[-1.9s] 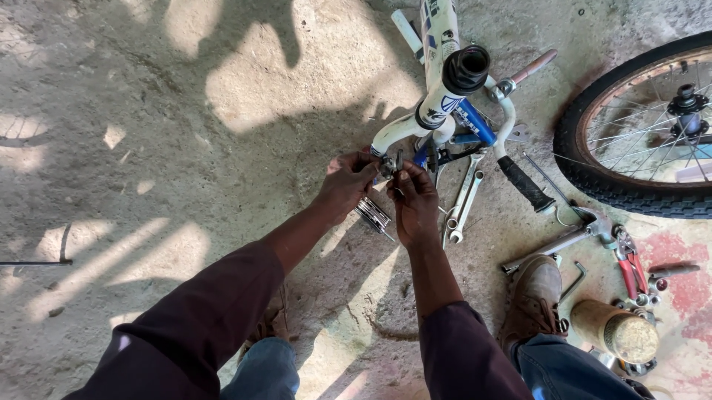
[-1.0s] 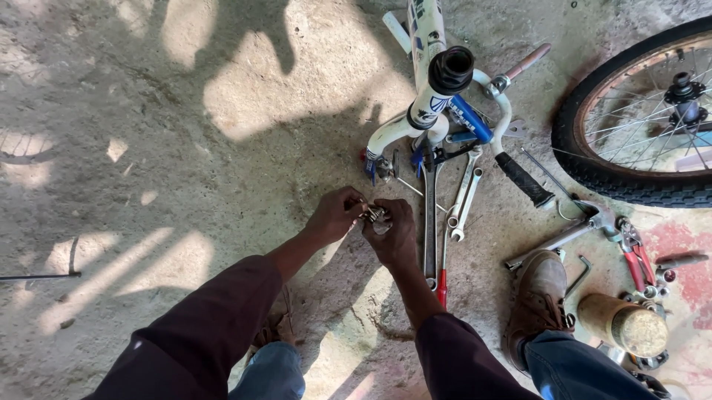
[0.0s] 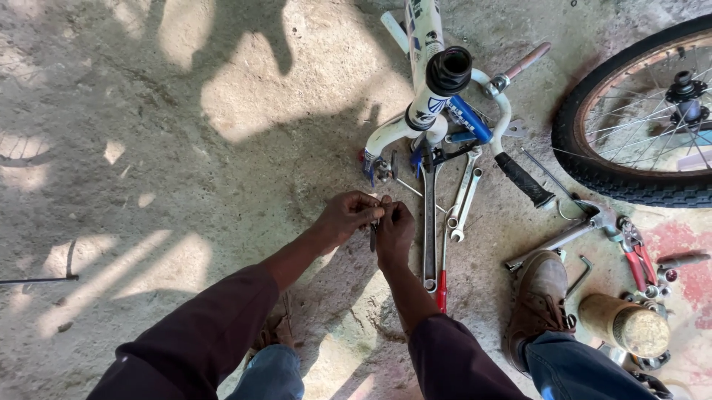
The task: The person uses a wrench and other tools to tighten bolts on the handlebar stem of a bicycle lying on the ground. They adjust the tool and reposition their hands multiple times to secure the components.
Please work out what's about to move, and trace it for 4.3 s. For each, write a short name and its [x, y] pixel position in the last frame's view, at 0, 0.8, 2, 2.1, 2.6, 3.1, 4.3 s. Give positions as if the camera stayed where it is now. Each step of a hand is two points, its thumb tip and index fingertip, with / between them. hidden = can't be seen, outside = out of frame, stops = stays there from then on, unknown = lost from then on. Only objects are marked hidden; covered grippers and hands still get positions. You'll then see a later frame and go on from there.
folding hex key multi-tool: [374, 226] [368, 229] [474, 223] [493, 227] [504, 207] [515, 203] [493, 160]
left hand: [379, 211]/[377, 209] [361, 201]/[364, 200] [450, 186]/[451, 202] [468, 187]/[466, 203] [468, 187]/[463, 205] [478, 176]/[446, 199] [463, 120]/[449, 104]
right hand: [388, 197]/[382, 217] [363, 210]/[367, 213] [463, 186]/[455, 190] [479, 193]/[470, 193] [478, 214]/[483, 197] [494, 185]/[487, 180] [481, 125]/[460, 134]

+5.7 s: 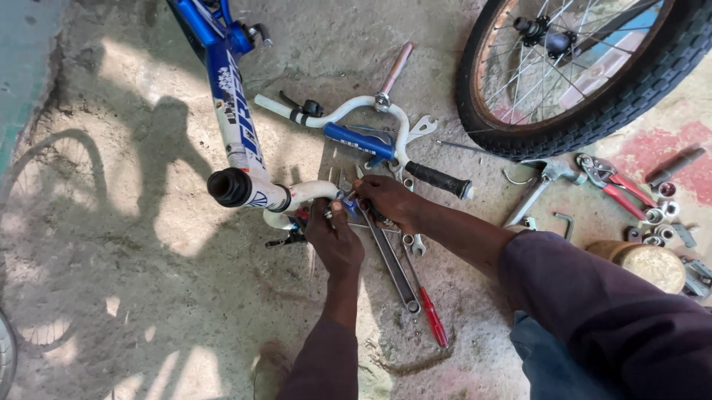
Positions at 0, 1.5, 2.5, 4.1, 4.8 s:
folding hex key multi-tool: [373, 208] [377, 217] [374, 203] [410, 286] [364, 299]
left hand: [335, 204]/[340, 201] [331, 204]/[327, 192] [328, 198]/[326, 184] [359, 264]/[354, 266] [339, 267]/[356, 260]
right hand: [357, 180]/[354, 193] [361, 205]/[360, 209] [375, 208]/[360, 199] [390, 312]/[382, 283] [349, 276]/[346, 277]

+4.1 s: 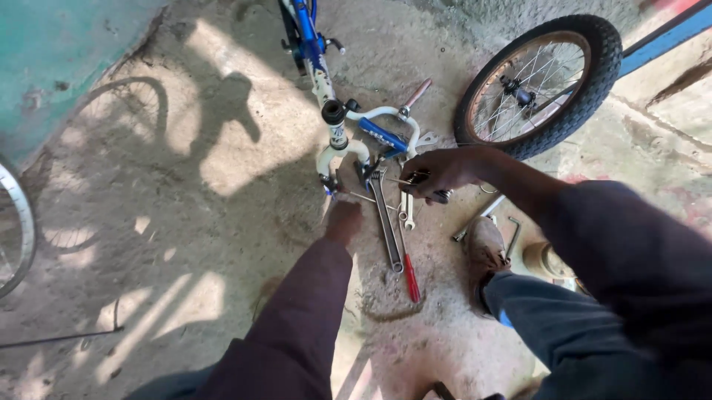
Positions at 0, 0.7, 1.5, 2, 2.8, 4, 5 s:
folding hex key multi-tool: [427, 186] [369, 231] [402, 202] [395, 199] [389, 211] [369, 218] [358, 204]
left hand: [360, 219]/[355, 221] [354, 205]/[366, 204] [398, 206]/[385, 193] [388, 201]/[386, 198] [371, 192]/[375, 196] [355, 189]/[359, 200] [347, 179]/[342, 169]
right hand: [413, 198]/[406, 188] [365, 206]/[361, 209] [421, 182]/[401, 172] [408, 183]/[399, 172] [385, 190]/[382, 192] [366, 193]/[360, 194] [367, 185]/[351, 185]

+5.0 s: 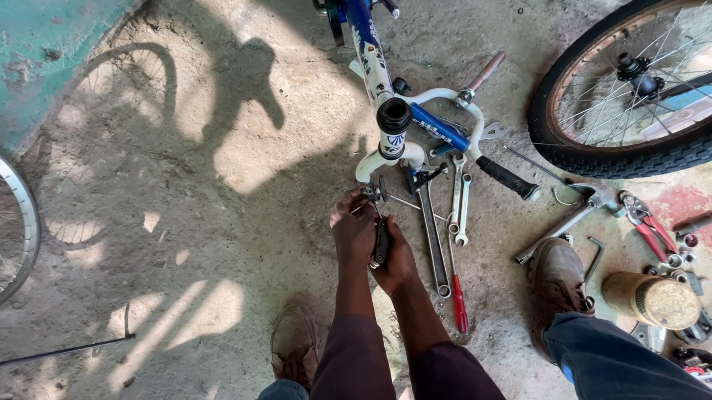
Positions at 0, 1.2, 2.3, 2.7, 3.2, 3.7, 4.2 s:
folding hex key multi-tool: [380, 241] [390, 234] [385, 242] [383, 226] [386, 242] [384, 241] [377, 232]
left hand: [367, 204]/[360, 190] [361, 203]/[366, 199] [382, 169]/[378, 150] [376, 165]/[378, 150] [380, 204]/[361, 210] [380, 209]/[375, 214] [377, 206]/[372, 213]
right hand: [392, 217]/[372, 216] [396, 218]/[375, 209] [384, 212]/[381, 223] [371, 229]/[370, 225] [374, 237]/[391, 216] [388, 223]/[391, 220] [362, 240]/[378, 242]

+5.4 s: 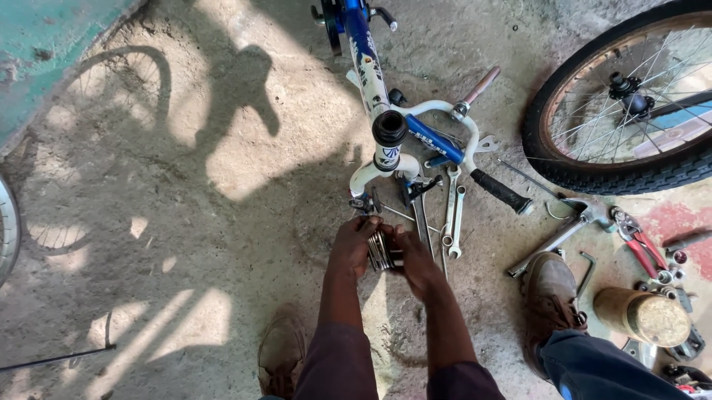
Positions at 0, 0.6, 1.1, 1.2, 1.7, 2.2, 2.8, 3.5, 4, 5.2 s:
folding hex key multi-tool: [383, 250] [382, 246] [413, 246] [419, 241] [422, 241] [416, 243] [424, 237] [404, 235] [413, 237] [424, 241]
left hand: [380, 216]/[385, 221] [373, 214]/[368, 219] [366, 215]/[378, 217] [367, 216]/[380, 215] [415, 211]/[416, 212] [412, 208]/[411, 213] [404, 212]/[412, 218] [400, 205]/[406, 204] [429, 220]/[423, 215] [430, 215]/[419, 221]
right hand: [399, 222]/[391, 235] [369, 257]/[388, 247] [413, 230]/[408, 220] [425, 225]/[411, 217] [434, 226]/[419, 227] [431, 228]/[414, 235] [436, 222]/[423, 229] [406, 224]/[415, 222] [407, 238]/[436, 210] [411, 241]/[429, 234]

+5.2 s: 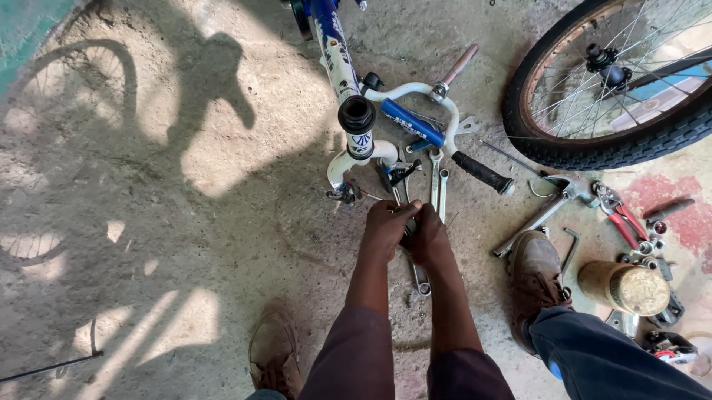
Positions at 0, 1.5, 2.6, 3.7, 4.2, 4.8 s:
left hand: [415, 200]/[405, 207] [407, 202]/[407, 207] [409, 205]/[403, 209] [396, 206]/[397, 199] [405, 208]/[398, 204] [404, 188]/[383, 182]
right hand: [396, 227]/[414, 220] [470, 190]/[458, 193] [397, 231]/[414, 217] [418, 212]/[401, 221] [391, 228]/[408, 221] [410, 213]/[400, 224]

